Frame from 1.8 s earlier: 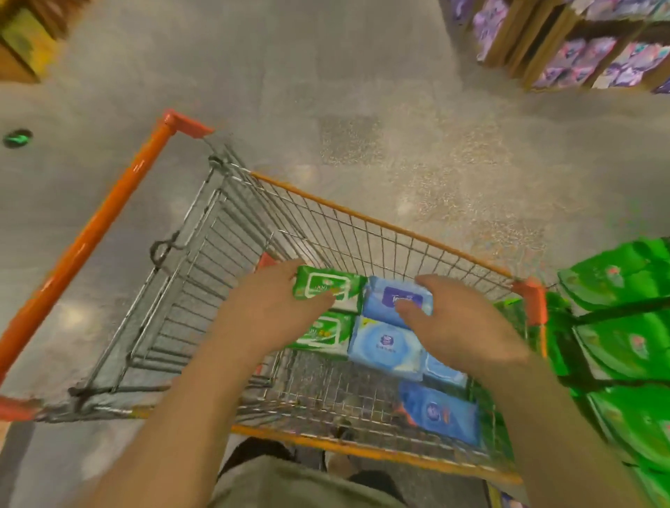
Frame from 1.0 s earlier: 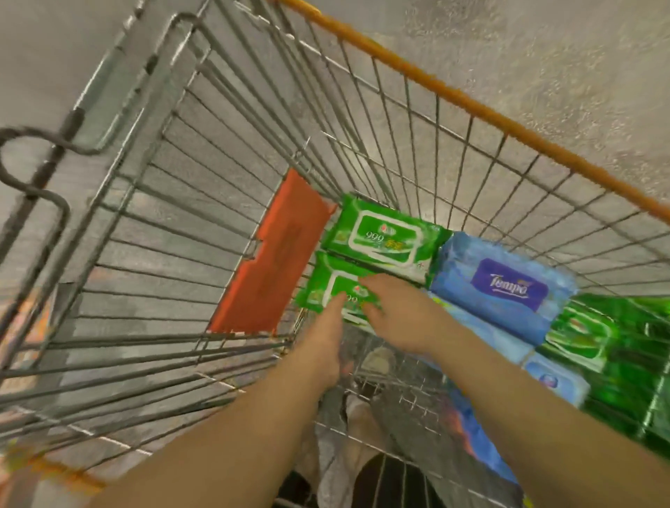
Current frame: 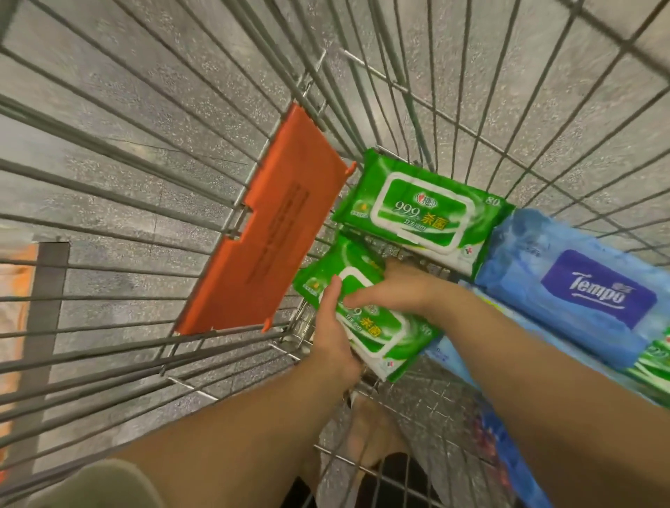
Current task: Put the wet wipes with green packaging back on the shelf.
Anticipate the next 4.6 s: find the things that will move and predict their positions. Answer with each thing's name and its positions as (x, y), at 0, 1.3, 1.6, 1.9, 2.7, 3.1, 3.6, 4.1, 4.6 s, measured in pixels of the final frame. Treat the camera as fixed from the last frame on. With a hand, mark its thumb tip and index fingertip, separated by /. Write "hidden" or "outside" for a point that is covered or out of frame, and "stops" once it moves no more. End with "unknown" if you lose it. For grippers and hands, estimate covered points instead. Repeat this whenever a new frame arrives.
green wet wipes pack: (366, 307) (407, 365) hidden hidden hidden hidden hidden hidden hidden
left hand: (346, 276)/(381, 284) (361, 267)/(425, 287) unknown
right hand: (346, 305)/(371, 277) (358, 314)/(349, 300) unknown

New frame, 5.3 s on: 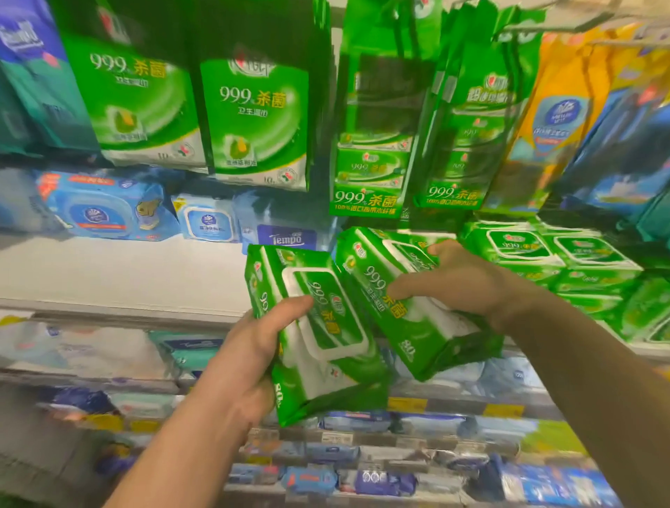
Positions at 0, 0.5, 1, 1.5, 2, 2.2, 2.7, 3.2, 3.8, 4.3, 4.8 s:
green wet wipes pack: (417, 302) (391, 287) (396, 277) (393, 263) (395, 265) (403, 278) stops
green wet wipes pack: (317, 330) (286, 301) (295, 289) (294, 285) (305, 292) (308, 290) (346, 284) (394, 274) (403, 251) stops
left hand: (318, 302)/(325, 290) (280, 276)/(306, 266) (288, 260)/(316, 253) (284, 255)/(311, 245) (290, 252)/(321, 248) (285, 246)/(323, 241) (344, 256)/(347, 253) (351, 274)/(346, 257) (377, 259)/(358, 244) (375, 257)/(361, 229) (376, 265)/(360, 242)
right hand: (385, 288)/(426, 247) (383, 296)/(385, 239) (371, 298)/(377, 239) (386, 286)/(383, 230) (380, 281)/(389, 237) (410, 264)/(418, 252) (379, 293)/(375, 284) (441, 275)/(446, 264) (425, 262)/(472, 227) (414, 271)/(447, 212) (414, 265)/(456, 214)

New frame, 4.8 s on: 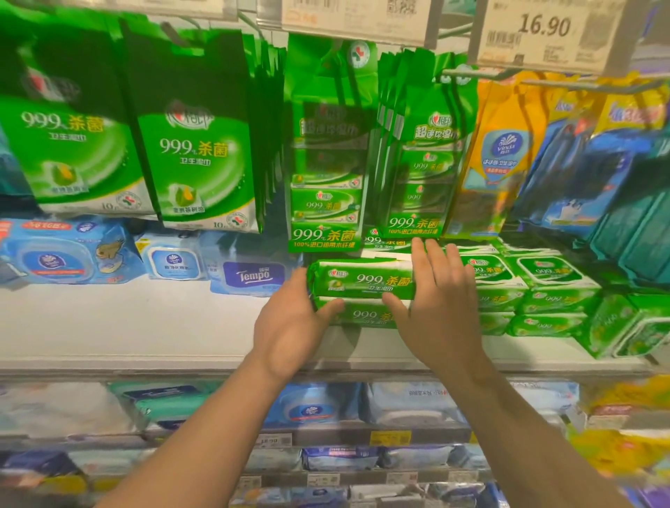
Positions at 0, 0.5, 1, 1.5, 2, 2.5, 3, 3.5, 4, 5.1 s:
left hand: (343, 299)/(326, 276) (312, 373)/(258, 318) outside unknown
right hand: (382, 296)/(419, 243) (344, 346)/(387, 304) outside/(177, 450) outside unknown

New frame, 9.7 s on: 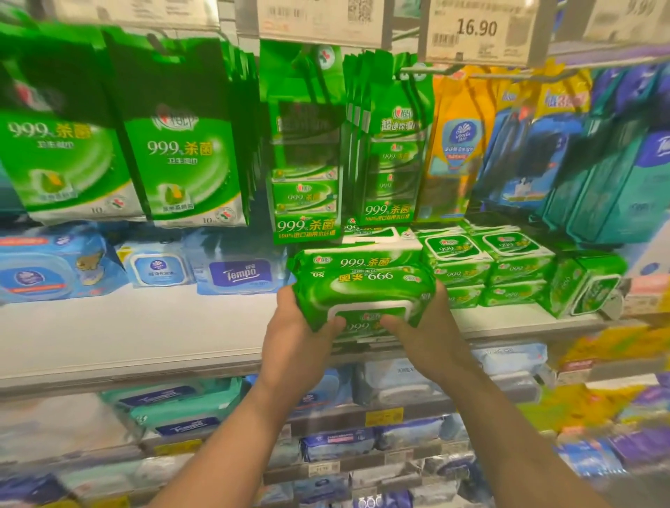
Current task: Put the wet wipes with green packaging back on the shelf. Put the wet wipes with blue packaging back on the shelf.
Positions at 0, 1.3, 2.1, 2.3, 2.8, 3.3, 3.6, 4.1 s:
green wet wipes pack: (364, 301) (350, 333) hidden hidden hidden hidden hidden hidden
left hand: (338, 316)/(315, 294) outside/(40, 492) unknown
right hand: (382, 315)/(426, 271) (200, 500)/(250, 444) unknown

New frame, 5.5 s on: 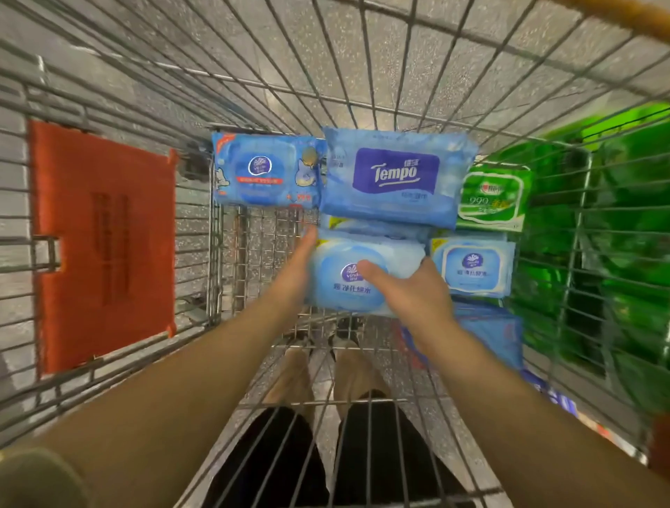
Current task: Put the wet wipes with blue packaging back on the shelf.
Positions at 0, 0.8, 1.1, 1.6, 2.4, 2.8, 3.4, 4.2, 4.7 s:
stack of light blue wet wipes packs: (364, 272) (355, 279) (353, 279) (352, 278) hidden hidden hidden hidden hidden
left hand: (313, 232)/(342, 249) (316, 233)/(328, 260) (319, 239)/(331, 257) (327, 246)/(341, 262) unknown
right hand: (359, 263)/(391, 255) (357, 264)/(395, 257) (362, 260)/(390, 251) (355, 262)/(375, 249) unknown

